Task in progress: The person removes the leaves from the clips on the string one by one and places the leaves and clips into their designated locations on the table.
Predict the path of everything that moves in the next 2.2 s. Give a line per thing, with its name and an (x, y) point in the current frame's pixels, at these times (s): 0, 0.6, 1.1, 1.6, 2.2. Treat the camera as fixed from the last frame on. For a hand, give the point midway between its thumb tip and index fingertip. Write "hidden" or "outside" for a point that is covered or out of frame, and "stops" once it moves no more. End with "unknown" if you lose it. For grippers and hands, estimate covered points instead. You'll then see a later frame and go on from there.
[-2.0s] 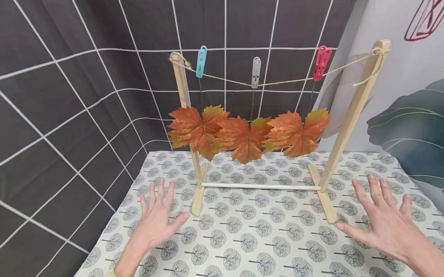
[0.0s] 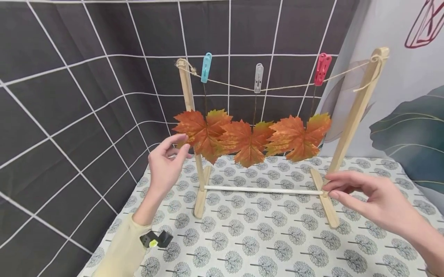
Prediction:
left hand: (189, 141) (200, 123) (202, 117) (204, 114) (207, 112)
right hand: (335, 190) (315, 169) (287, 128) (267, 97) (250, 72)

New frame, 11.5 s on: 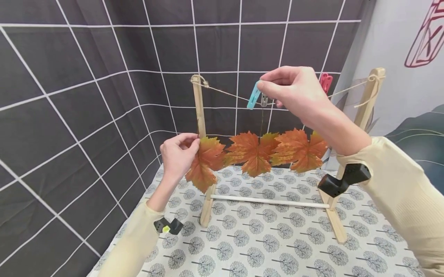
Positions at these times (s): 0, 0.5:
orange maple leaf: (203, 162) (202, 171)
light blue clothespin: (255, 95) (268, 114)
right hand: (262, 84) (277, 103)

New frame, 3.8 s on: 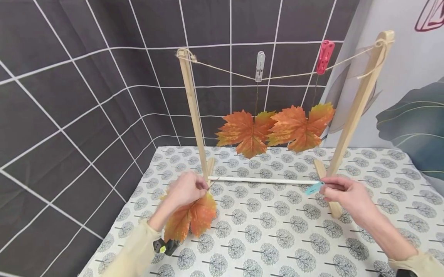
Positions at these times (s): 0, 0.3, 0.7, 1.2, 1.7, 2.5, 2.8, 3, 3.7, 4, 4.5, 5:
orange maple leaf: (192, 215) (193, 217) (195, 220) (197, 226) (199, 227) (200, 228) (198, 231) (197, 232) (197, 233) (196, 233) (194, 237) (193, 240)
light blue clothespin: (314, 189) (314, 192) (314, 198) (316, 202) (317, 203) (316, 207) (316, 207) (316, 208) (316, 211) stops
left hand: (209, 193) (211, 195) (212, 198) (214, 205) (216, 208) (217, 210) (215, 213) (216, 214) (216, 215) (216, 217) (216, 221) (215, 224)
right hand: (325, 187) (325, 193) (326, 200) (328, 206) (329, 207) (329, 210) (329, 210) (329, 211) (330, 218) (330, 220) stops

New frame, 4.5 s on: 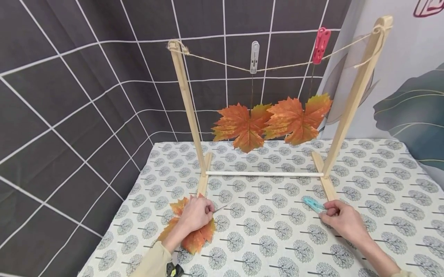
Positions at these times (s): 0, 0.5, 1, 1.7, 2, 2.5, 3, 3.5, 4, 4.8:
left hand: (214, 215) (214, 218) (213, 220) (213, 220) (213, 220) (214, 216) (216, 186) (218, 161) (224, 136) (235, 105)
right hand: (327, 212) (326, 213) (327, 214) (326, 215) (327, 215) (328, 214) (324, 202) (320, 190) (315, 171) (307, 136)

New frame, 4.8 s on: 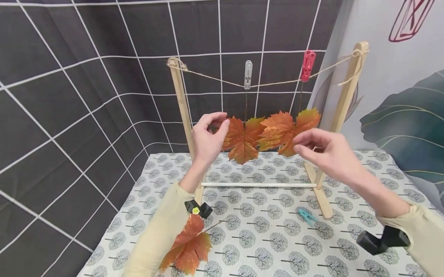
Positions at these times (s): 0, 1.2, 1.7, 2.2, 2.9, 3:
left hand: (230, 118) (239, 110) (242, 112) (245, 114) (248, 112) (249, 112)
right hand: (299, 147) (279, 88) (271, 68) (265, 59) (259, 64) (259, 64)

